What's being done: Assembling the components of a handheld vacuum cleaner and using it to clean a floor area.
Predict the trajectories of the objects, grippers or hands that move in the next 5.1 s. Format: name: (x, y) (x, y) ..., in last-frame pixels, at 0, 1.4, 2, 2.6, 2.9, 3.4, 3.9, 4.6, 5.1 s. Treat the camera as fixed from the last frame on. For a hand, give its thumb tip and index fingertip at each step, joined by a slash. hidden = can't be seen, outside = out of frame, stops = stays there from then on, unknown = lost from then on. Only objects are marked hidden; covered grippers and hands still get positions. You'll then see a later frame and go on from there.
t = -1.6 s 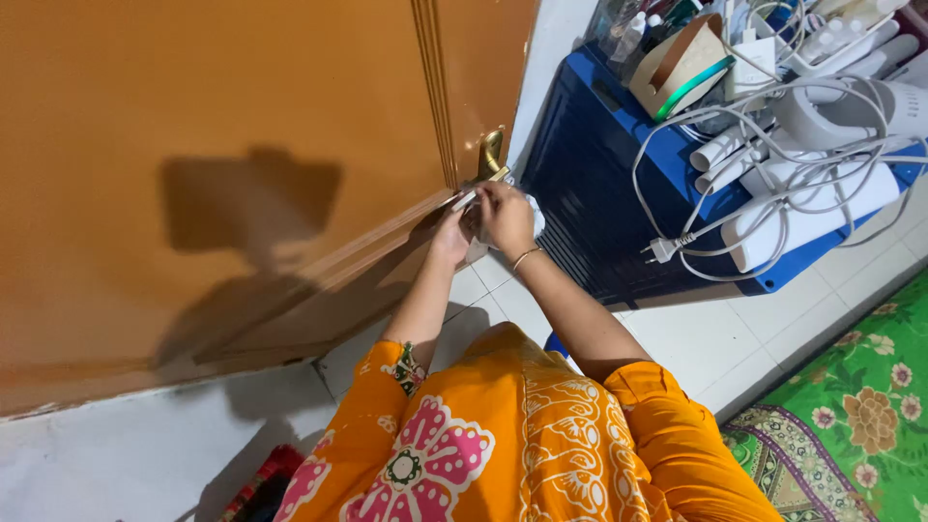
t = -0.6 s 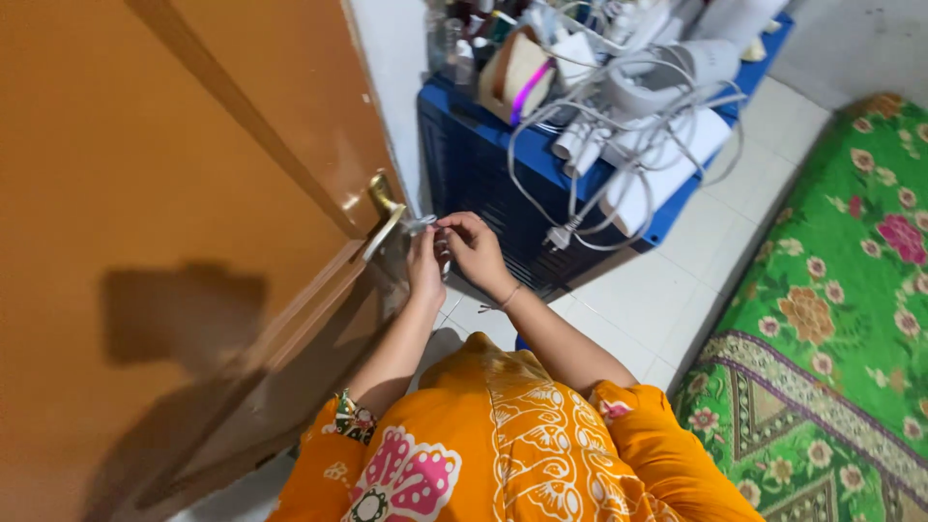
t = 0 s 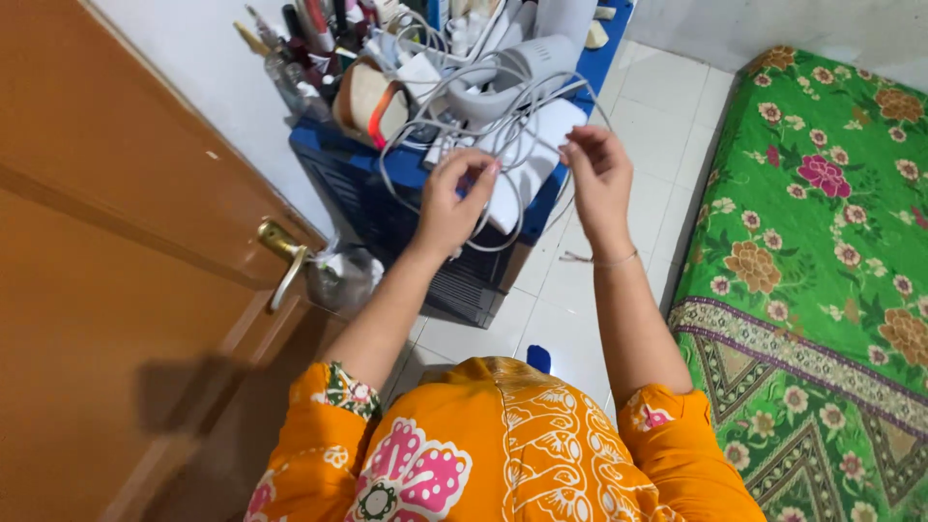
grey vacuum motor unit with cord: (522, 73) (535, 67) (550, 4) outside outside (478, 35) (485, 166) (550, 326) (593, 297)
left hand: (494, 169)/(493, 166) (519, 106)/(512, 79) (525, 81)/(510, 39) (501, 69)/(476, 34) (504, 100)/(480, 50) (474, 134)/(447, 116) (499, 249)/(477, 219) (545, 383)/(533, 361) (588, 352)/(583, 342)
right hand: (570, 146)/(573, 132) (557, 60)/(560, 88) (596, 29)/(567, 26) (532, 96)/(528, 84) (508, 109)/(507, 87) (527, 133)/(500, 119) (528, 137)/(513, 129) (564, 334)/(548, 255) (595, 292)/(582, 230)

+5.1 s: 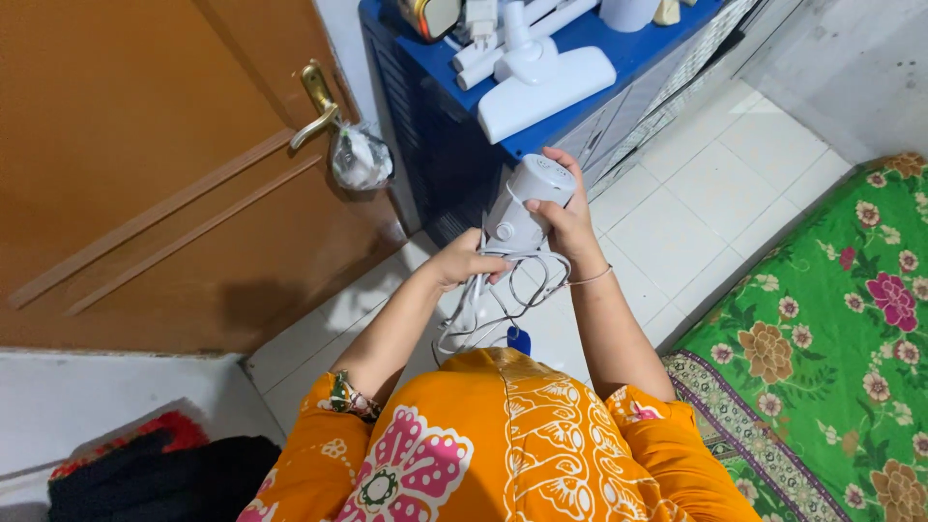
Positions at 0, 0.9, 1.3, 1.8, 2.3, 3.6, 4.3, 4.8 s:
grey vacuum motor unit with cord: (528, 207) (598, 118) (603, 118) (610, 166) (549, 251) (623, 272) (584, 256) (573, 267)
white bottle-shaped dust canister: (631, 12) outside (670, 5) (690, 78) (645, 170) (676, 173) (607, 152) (583, 168)
left hand: (510, 267)/(511, 260) (593, 168)/(590, 162) (596, 171)/(594, 171) (585, 224)/(589, 205) (538, 298)/(534, 284) (634, 317)/(622, 287) (605, 297)/(587, 269) (597, 307)/(584, 291)
right hand: (532, 204)/(549, 150) outside outside (797, 32)/(739, 22) (674, 183)/(686, 138) (730, 213)/(727, 171) (598, 266)/(609, 214) (564, 288)/(592, 248)

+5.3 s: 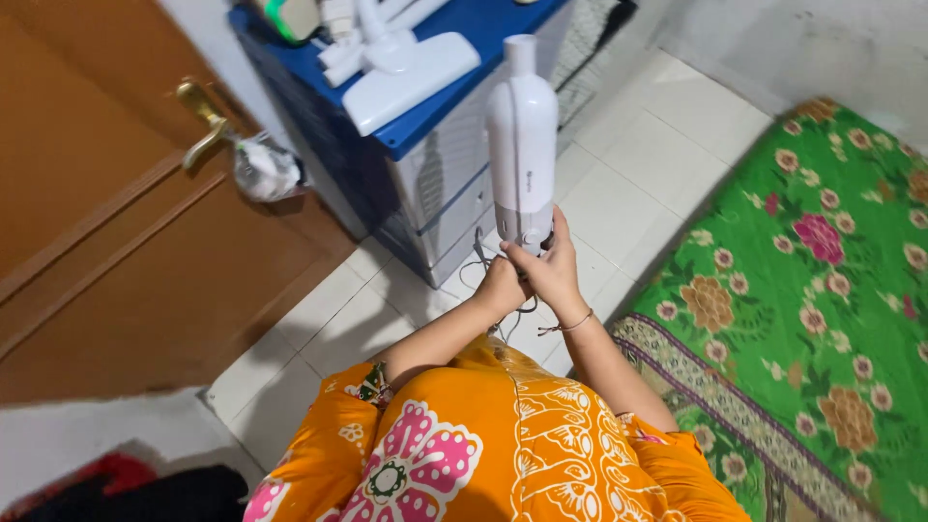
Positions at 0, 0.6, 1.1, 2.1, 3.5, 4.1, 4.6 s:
grey vacuum motor unit with cord: (525, 232) (763, 313) (787, 300) (540, 171) outside (522, 18) (512, 14)
white bottle-shaped dust canister: (522, 138) (676, 242) (783, 209) (518, 99) (455, 33) (449, 56) (434, 49)
white extension tube: (389, 32) (389, 32) (389, 32) (389, 32) (389, 32) (403, 16) (386, 20)
left hand: (539, 276)/(541, 254) (744, 354)/(775, 319) (705, 278)/(714, 280) (454, 113)/(449, 95) (352, 79)/(325, 66) (346, 81)/(326, 69) (325, 67)/(314, 62)
right hand: (505, 244)/(541, 201) (735, 332)/(801, 288) (758, 307)/(836, 271) (524, 178)/(552, 147) (516, 42)/outside (509, 63)/(518, 8) (494, 63)/(502, 10)

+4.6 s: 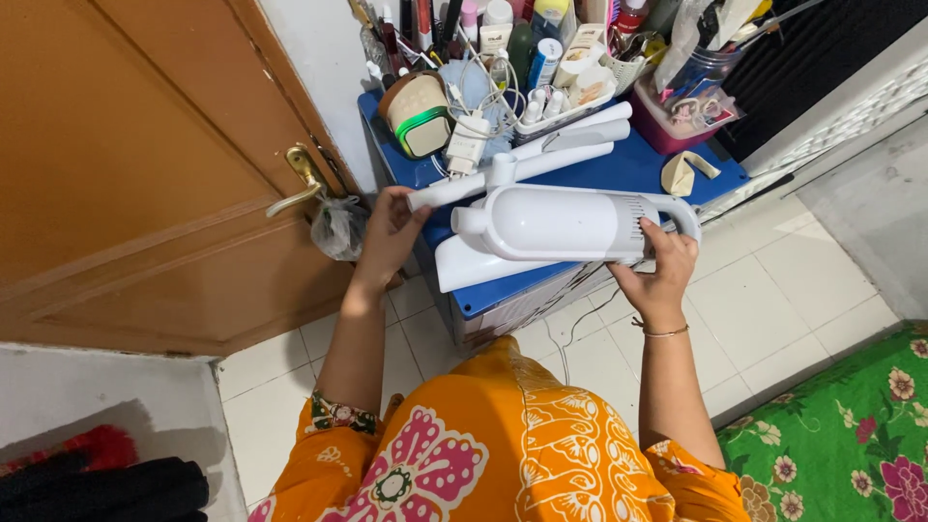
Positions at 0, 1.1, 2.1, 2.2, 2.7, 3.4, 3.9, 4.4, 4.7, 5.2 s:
grey vacuum motor unit with cord: (648, 228) (651, 221) (659, 295) (657, 307) (657, 402) (685, 511) outside outside outside (649, 515)
white bottle-shaped dust canister: (548, 223) (558, 197) (608, 238) (606, 249) (627, 332) (692, 422) (690, 435) (691, 427) (683, 428) (676, 427)
white extension tube: (510, 174) (432, 136) (354, 116) (357, 106) (532, 117) (755, 257) (792, 276) (749, 251) (740, 255) (777, 273)
left hand: (428, 208)/(419, 196) (319, 174)/(304, 158) (155, 61)/(174, 29) (170, 28)/outside outside (841, 245)/(813, 290) (926, 288)/(845, 318) (860, 256)/(805, 287) (831, 257)/(787, 283) (872, 268)/(846, 297)
right hand: (608, 260)/(639, 224) (608, 244)/(646, 206) (619, 301)/(677, 268) (617, 313)/(676, 281) (618, 402)/(680, 379) outside/(677, 514) outside outside outside outside

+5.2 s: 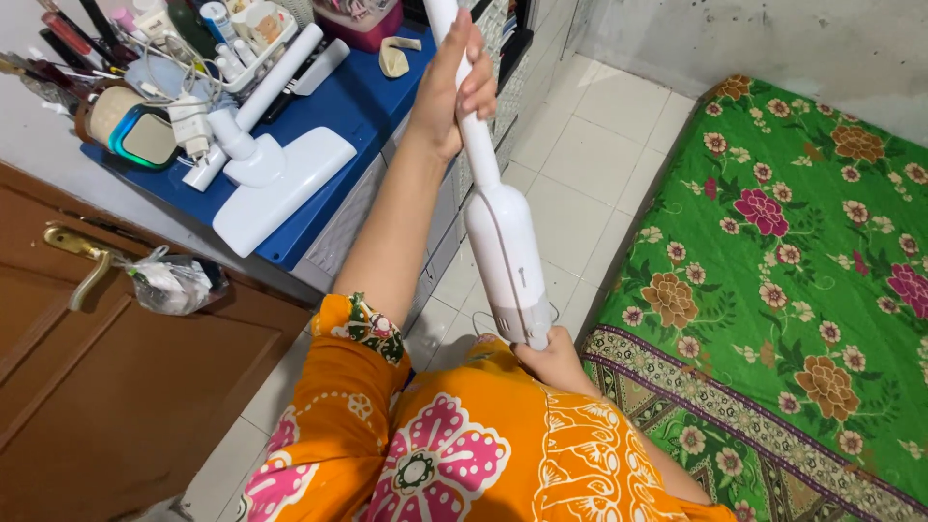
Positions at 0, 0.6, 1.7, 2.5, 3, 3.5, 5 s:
grey vacuum motor unit with cord: (523, 322) (493, 297) (514, 336) (517, 340) (505, 327) (436, 335) (362, 316)
white bottle-shaped dust canister: (503, 246) (517, 216) (548, 268) (546, 269) (513, 277) (426, 308) (359, 296)
white extension tube: (463, 80) (567, 50) (636, 89) (634, 92) (558, 85) (387, 210) (350, 234)
white extension tube: (255, 106) (255, 106) (255, 106) (255, 106) (255, 106) (255, 106) (286, 60)
left hand: (457, 22)/(469, 55) (518, 239)/(523, 194) (536, 286)/(563, 255) (549, 287)/(559, 252) (493, 244)/(512, 204) (390, 228)/(408, 243) (362, 241)/(365, 259)
right hand: (517, 349)/(517, 354) (558, 314)/(550, 305) (596, 125)/(606, 143) (582, 121)/(597, 145) (505, 173)/(517, 193) (402, 287)/(405, 281) (289, 83)/(266, 57)

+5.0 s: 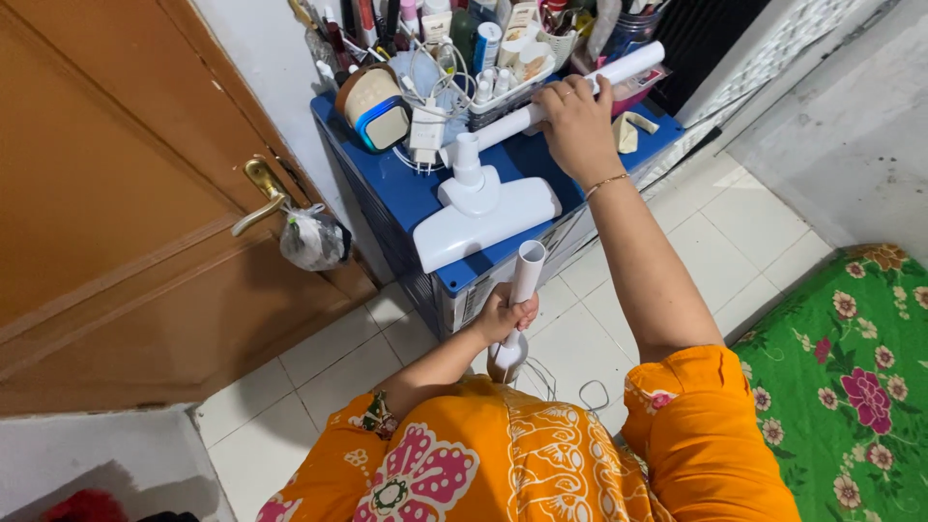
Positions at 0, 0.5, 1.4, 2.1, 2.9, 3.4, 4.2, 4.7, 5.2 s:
grey vacuum motor unit with cord: (503, 373) (529, 380) (549, 408) (544, 411) (543, 424) (538, 410) (553, 412) (593, 361) (585, 389)
white bottle-shaped dust canister: (508, 351) (534, 357) (561, 389) (560, 393) (556, 408) (552, 393) (570, 388) (609, 341) (598, 369)
white extension tube: (523, 287) (552, 285) (605, 331) (612, 340) (611, 355) (606, 345) (615, 336) (637, 302) (621, 335)
white extension tube: (551, 107) (721, 101) (791, 199) (875, 250) (850, 266) (833, 262) (778, 229) (712, 232) (731, 205)
left hand: (536, 301)/(525, 315) (564, 298)/(552, 314) (621, 336)/(602, 347) (641, 340)/(614, 351) (639, 358)/(606, 365) (631, 351)/(613, 359) (619, 336)/(616, 336) (673, 286)/(650, 295) (633, 331)/(627, 325)
right hand: (540, 127)/(536, 99) (677, 123)/(667, 106) (797, 195)/(764, 207) (838, 243)/outside (771, 261)/(777, 276) (731, 274)/(751, 297) (660, 284)/(659, 286) (701, 263)/(692, 227) (659, 279)/(651, 288)

